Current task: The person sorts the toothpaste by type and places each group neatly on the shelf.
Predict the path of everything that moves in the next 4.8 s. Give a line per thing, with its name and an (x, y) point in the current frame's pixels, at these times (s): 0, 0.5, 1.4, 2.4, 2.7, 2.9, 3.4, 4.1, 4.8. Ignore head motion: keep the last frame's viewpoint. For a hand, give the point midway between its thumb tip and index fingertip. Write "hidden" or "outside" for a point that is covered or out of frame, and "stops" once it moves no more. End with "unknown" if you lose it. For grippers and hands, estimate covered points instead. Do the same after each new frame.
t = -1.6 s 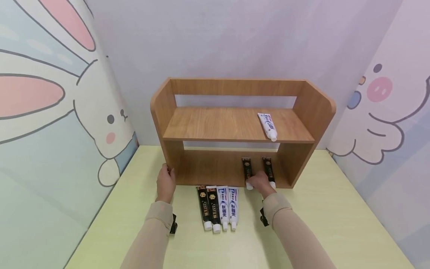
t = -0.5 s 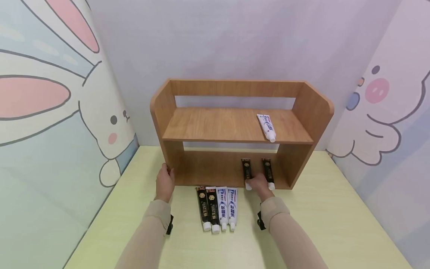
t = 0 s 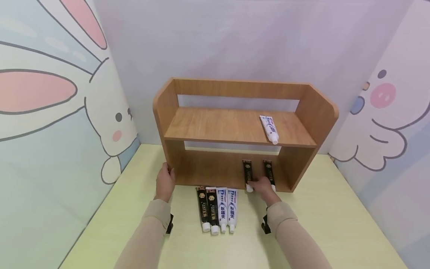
right hand: (254, 183) (255, 185) (247, 196) (239, 212) (237, 216) (236, 219) (230, 223) (231, 222) (234, 220)

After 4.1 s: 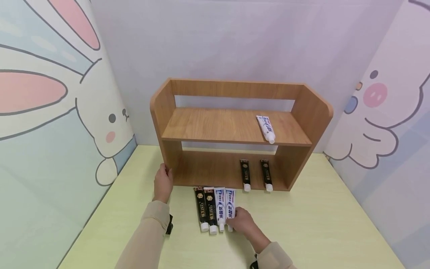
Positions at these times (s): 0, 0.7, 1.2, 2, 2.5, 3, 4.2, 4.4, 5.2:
white and blue toothpaste tube: (230, 207) (232, 207) (233, 207) (234, 201) (235, 193) (235, 185) (236, 161) (236, 156) (238, 138)
right hand: (230, 221) (232, 219) (235, 219) (237, 211) (238, 205) (239, 197) (240, 173) (238, 167) (241, 145)

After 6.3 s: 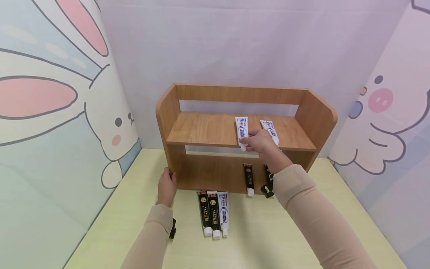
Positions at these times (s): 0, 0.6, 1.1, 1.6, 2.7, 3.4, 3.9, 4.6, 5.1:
right hand: (244, 138) (244, 137) (245, 136) (248, 139) (246, 164) (239, 178) (236, 187) (230, 203) (229, 213)

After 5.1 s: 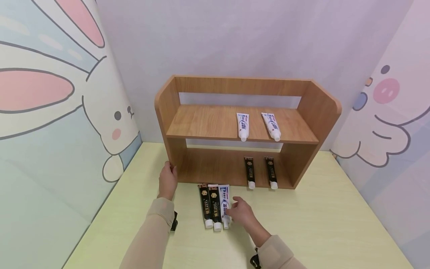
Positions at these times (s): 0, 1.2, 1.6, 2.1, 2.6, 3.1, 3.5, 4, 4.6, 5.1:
white and blue toothpaste tube: (225, 205) (225, 205) (226, 205) (226, 205) (227, 202) (225, 196) (224, 188) (221, 180) (219, 169) (216, 156)
right hand: (230, 207) (226, 218) (226, 218) (228, 216) (230, 212) (228, 207) (226, 200) (224, 193) (222, 183) (219, 168)

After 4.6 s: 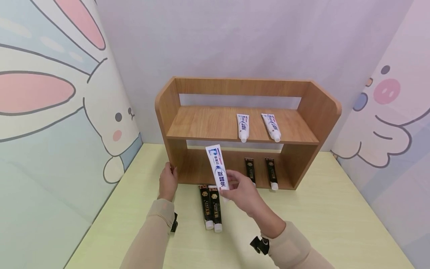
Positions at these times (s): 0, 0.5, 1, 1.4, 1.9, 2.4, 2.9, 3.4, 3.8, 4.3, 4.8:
white and blue toothpaste tube: (219, 170) (216, 157) (215, 147) (214, 138) (215, 130) (215, 127) stops
right hand: (222, 184) (219, 169) (216, 157) (214, 147) (215, 139) (215, 132) (215, 130) (214, 129) (214, 129) (216, 141) (218, 156)

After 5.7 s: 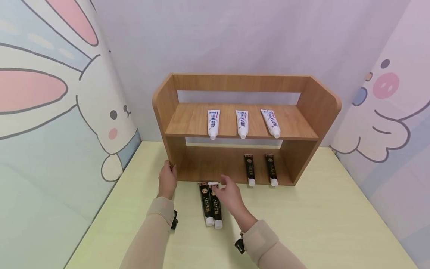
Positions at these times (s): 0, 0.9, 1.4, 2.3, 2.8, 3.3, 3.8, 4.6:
black toothpaste tube with white cap: (216, 205) (216, 205) (216, 204) (216, 204) (218, 204) (219, 200) (221, 194) (225, 180)
right hand: (217, 183) (219, 211) (218, 216) (218, 215) (220, 216) (221, 211) (222, 204) (225, 190)

